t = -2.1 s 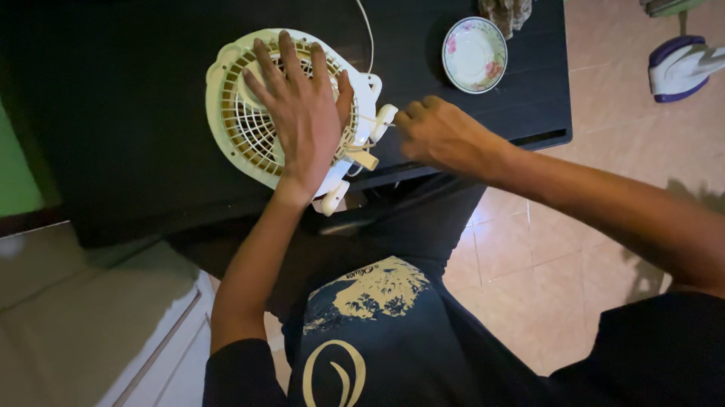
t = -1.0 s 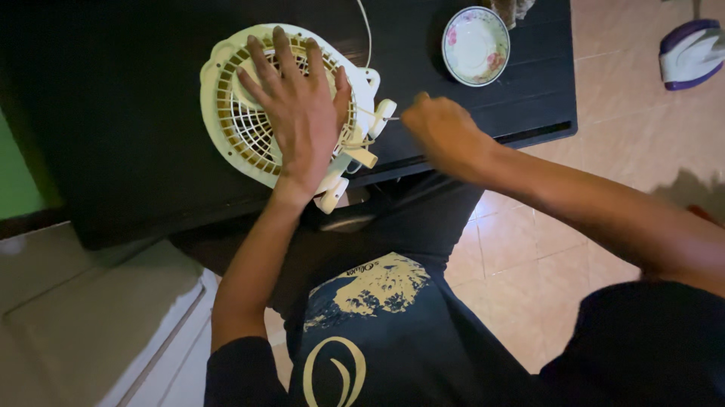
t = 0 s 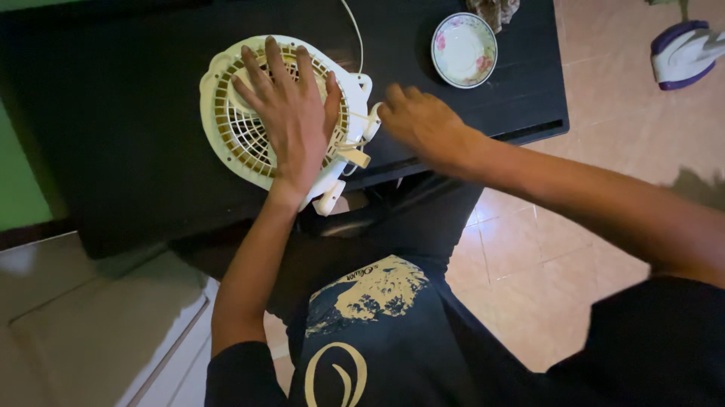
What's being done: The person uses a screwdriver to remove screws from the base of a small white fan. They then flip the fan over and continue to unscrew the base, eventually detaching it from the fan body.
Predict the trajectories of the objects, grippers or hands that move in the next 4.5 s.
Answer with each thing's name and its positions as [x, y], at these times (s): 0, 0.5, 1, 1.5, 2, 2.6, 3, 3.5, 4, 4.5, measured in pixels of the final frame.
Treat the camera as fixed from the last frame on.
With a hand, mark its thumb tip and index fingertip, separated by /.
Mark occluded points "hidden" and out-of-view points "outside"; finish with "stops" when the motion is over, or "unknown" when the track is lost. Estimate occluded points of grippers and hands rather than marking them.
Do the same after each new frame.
small white fan: [283, 118] [283, 117] [283, 116] [287, 118] [285, 117] [298, 111] [306, 110] [308, 109] [320, 103] [300, 109]
orange-handled screwdriver: [386, 120] [391, 125] [390, 123] [392, 123] [422, 100] [475, 44] [483, 44] [483, 44] [483, 44] [475, 41]
left hand: [329, 75]/[296, 49] [331, 79]/[297, 54] [331, 77]/[297, 53] [330, 76]/[298, 52] [349, 122]/[339, 101] [349, 151]/[368, 141] [340, 153]/[355, 137] [326, 145]/[345, 135] [319, 153]/[341, 138] [336, 162]/[357, 148]
right hand: [413, 132]/[395, 118] [404, 134]/[406, 133] [408, 144]/[415, 143] [413, 141]/[399, 125] [428, 103]/[432, 104] [468, 70]/[479, 46] [387, 121]/[380, 100] [399, 113]/[387, 101] [411, 105]/[395, 89] [467, 65]/[476, 51]

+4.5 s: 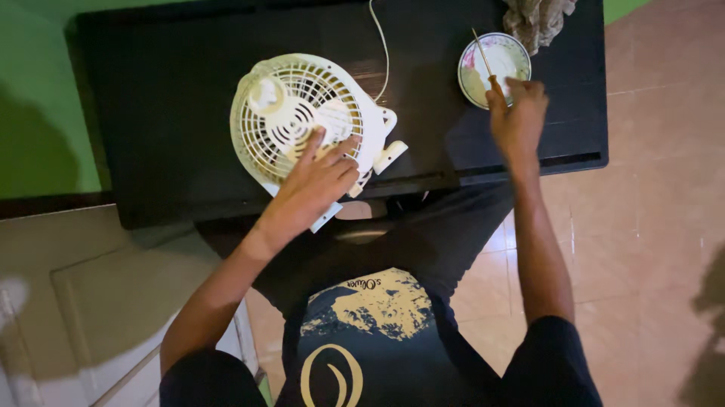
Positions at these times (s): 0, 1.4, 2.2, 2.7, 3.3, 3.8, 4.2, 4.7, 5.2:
small white fan: [306, 128] [300, 132] [299, 129] [303, 138] [324, 137] [332, 135] [328, 135] [319, 131] [310, 122]
orange-handled screwdriver: [491, 75] [398, 161] [397, 160] [455, 159] [468, 136] [465, 135] [459, 131] [459, 126] [416, 144]
left hand: [335, 180]/[357, 169] [374, 146]/[367, 103] [373, 149]/[360, 108] [387, 153]/[389, 152] [417, 150]/[411, 144] [430, 157]/[434, 141] [421, 164]/[414, 154] [398, 202]/[384, 177] [384, 176]/[373, 164]
right hand: [485, 95]/[497, 82] [424, 181]/[421, 173] [422, 186]/[415, 175] [467, 163]/[473, 154] [427, 155]/[437, 150] [425, 148]/[434, 148] [421, 156]/[430, 151] [469, 133]/[470, 134] [439, 159]/[433, 150]

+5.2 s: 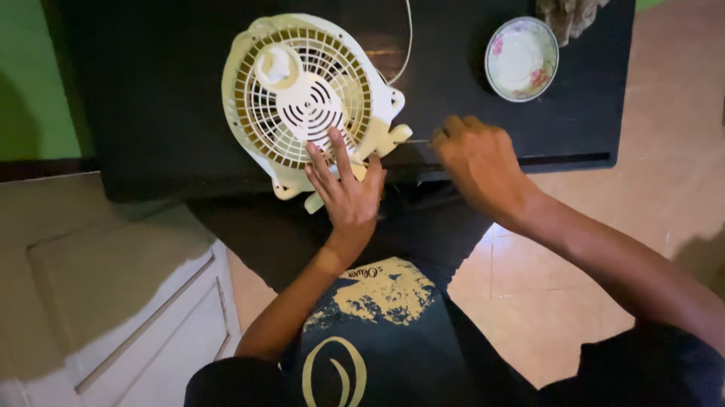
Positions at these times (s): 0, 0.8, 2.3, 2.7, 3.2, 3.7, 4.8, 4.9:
small white fan: [307, 104] [303, 98] [307, 99] [298, 108] [298, 108] [289, 81] [282, 84] [282, 85]
orange-handled screwdriver: [432, 140] [422, 140] [417, 151] [417, 148] [403, 151] hidden [355, 149] [356, 151]
left hand: [384, 167]/[374, 154] [377, 161]/[377, 144] [380, 91]/[349, 36] [392, 162]/[387, 141] [406, 191]/[406, 170] [355, 150]/[360, 138] stops
right hand: [449, 155]/[443, 144] [440, 160]/[438, 154] [432, 179]/[434, 174] [431, 170]/[428, 160] [416, 171]/[416, 163] [369, 164]/[368, 150] [382, 179]/[376, 164] [388, 182]/[388, 171]

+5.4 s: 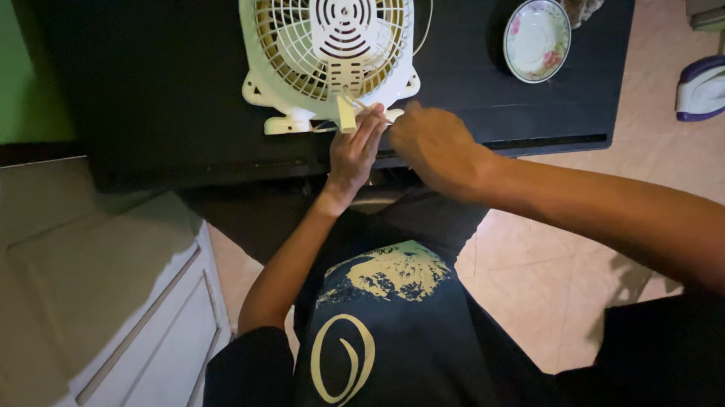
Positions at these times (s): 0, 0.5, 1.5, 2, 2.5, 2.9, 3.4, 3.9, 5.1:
small white fan: [328, 43] [329, 46] [327, 44] [320, 50] [325, 48] [324, 50] [329, 50] [330, 45] [383, 33]
orange-handled screwdriver: [391, 123] [400, 127] [400, 126] [399, 128] [397, 126] [405, 126] [405, 128] [405, 127] [419, 104]
left hand: [379, 129]/[383, 116] [380, 129]/[384, 118] [380, 127]/[387, 114] [383, 127]/[387, 115] [381, 130]/[388, 116] [383, 127]/[390, 116] [384, 131]/[388, 119] [381, 128]/[388, 117] [410, 121]/[421, 100]
right hand: [411, 154]/[405, 141] [422, 154]/[420, 143] [421, 156]/[412, 137] [426, 159]/[426, 147] [428, 153]/[426, 141] [424, 155]/[419, 143] [434, 159]/[437, 147] [421, 153]/[419, 143] [398, 128]/[401, 102]

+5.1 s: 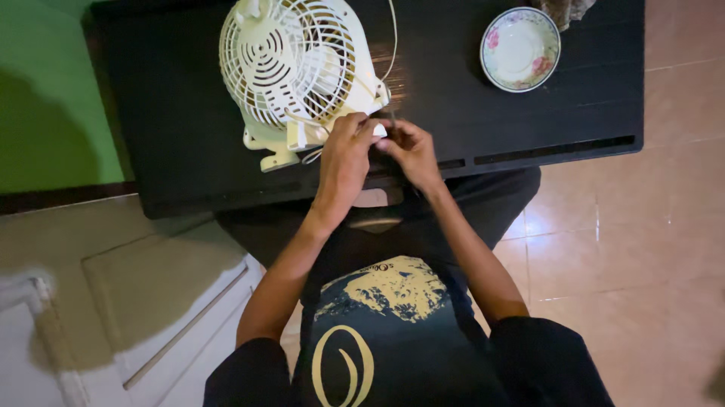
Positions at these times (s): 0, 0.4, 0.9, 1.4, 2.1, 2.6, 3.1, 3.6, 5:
small white fan: [299, 70] [301, 70] [302, 70] [300, 67] [303, 69] [307, 68] [311, 64] [317, 77] [323, 111]
orange-handled screwdriver: [393, 121] [383, 114] [395, 103] [401, 86] [412, 67] [414, 74] [414, 74] [414, 98] [418, 74]
left hand: [370, 139]/[376, 118] [371, 136]/[379, 119] [373, 119]/[378, 99] [363, 124]/[356, 103] [299, 163]/[294, 155] [294, 156]/[291, 148] [290, 151]/[283, 140] [352, 90]/[327, 10] [360, 128]/[317, 83]
right hand: [375, 145]/[376, 121] [374, 139]/[374, 123] [380, 126]/[378, 110] [387, 108]/[382, 99] [400, 86]/[390, 82] [402, 89]/[393, 91] [401, 91]/[393, 95] [399, 118]/[401, 105] [445, 92]/[424, 71]

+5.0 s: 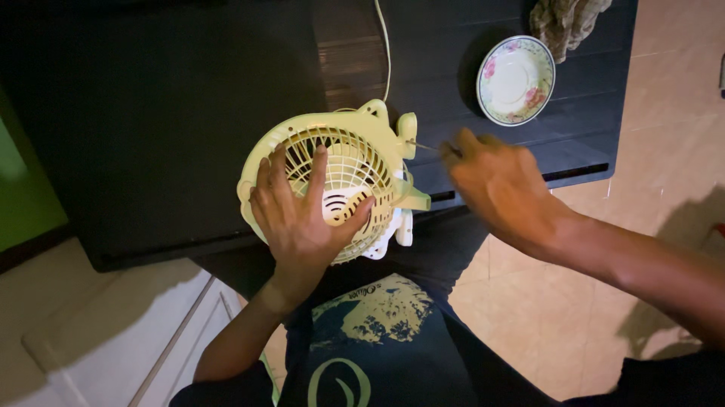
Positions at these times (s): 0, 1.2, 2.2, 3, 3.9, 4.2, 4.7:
left hand: [369, 201]/[319, 153] [382, 194]/[331, 144] [385, 197]/[338, 145] stops
right hand: [474, 177]/[451, 150] [447, 157]/[455, 157] [455, 161]/[459, 153] [453, 150]/[471, 155] [467, 164]/[471, 154] [458, 152]/[468, 149] [466, 173]/[473, 167]

